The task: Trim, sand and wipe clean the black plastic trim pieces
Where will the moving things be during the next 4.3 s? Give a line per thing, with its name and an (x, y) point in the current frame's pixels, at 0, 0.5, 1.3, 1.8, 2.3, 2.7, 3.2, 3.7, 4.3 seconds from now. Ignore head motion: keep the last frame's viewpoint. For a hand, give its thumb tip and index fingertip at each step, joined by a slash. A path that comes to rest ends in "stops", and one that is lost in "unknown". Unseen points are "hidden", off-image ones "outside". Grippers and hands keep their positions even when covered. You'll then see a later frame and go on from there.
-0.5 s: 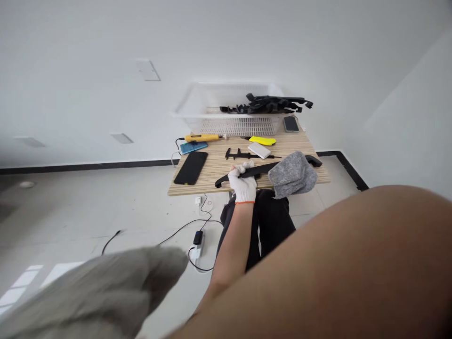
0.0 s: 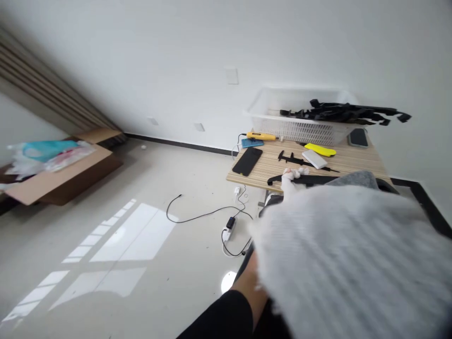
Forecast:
gray cleaning cloth: (353, 201) (351, 206) (332, 185) (372, 189) (364, 188) (357, 187) (355, 191) (357, 189) (329, 188)

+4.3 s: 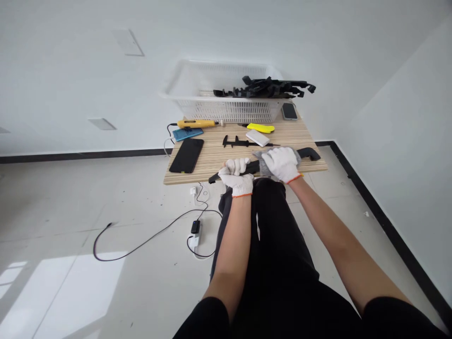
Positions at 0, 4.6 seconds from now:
long black plastic trim piece: (263, 164) (295, 162)
left hand: (222, 159)/(232, 173) (272, 167)/(270, 163)

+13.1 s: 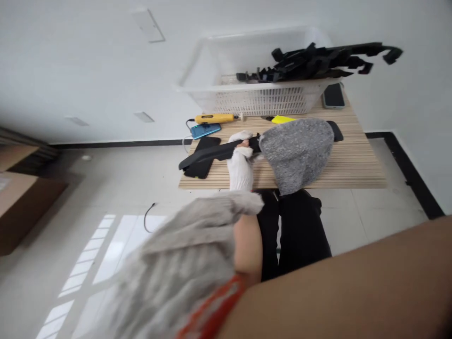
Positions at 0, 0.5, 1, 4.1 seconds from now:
long black plastic trim piece: (258, 144) (254, 143) (249, 143) (276, 147)
gray cleaning cloth: (297, 153) (290, 145) (285, 138) (306, 133)

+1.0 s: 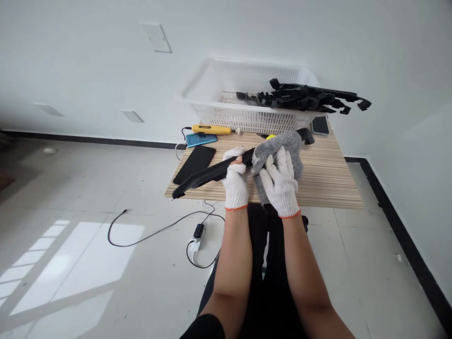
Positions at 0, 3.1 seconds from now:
long black plastic trim piece: (246, 159) (271, 166)
gray cleaning cloth: (278, 158) (297, 156)
left hand: (241, 159)/(239, 153) (278, 166)/(268, 158)
right hand: (262, 171)/(264, 158) (281, 166)/(280, 155)

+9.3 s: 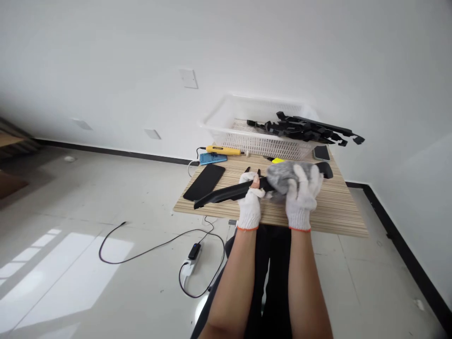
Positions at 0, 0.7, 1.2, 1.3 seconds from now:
long black plastic trim piece: (263, 184) (265, 185) (273, 183) (272, 188)
gray cleaning cloth: (288, 178) (293, 185) (312, 177) (312, 182)
right hand: (289, 181)/(296, 169) (287, 183)/(308, 175) (304, 181)/(332, 178) (309, 180)/(337, 182)

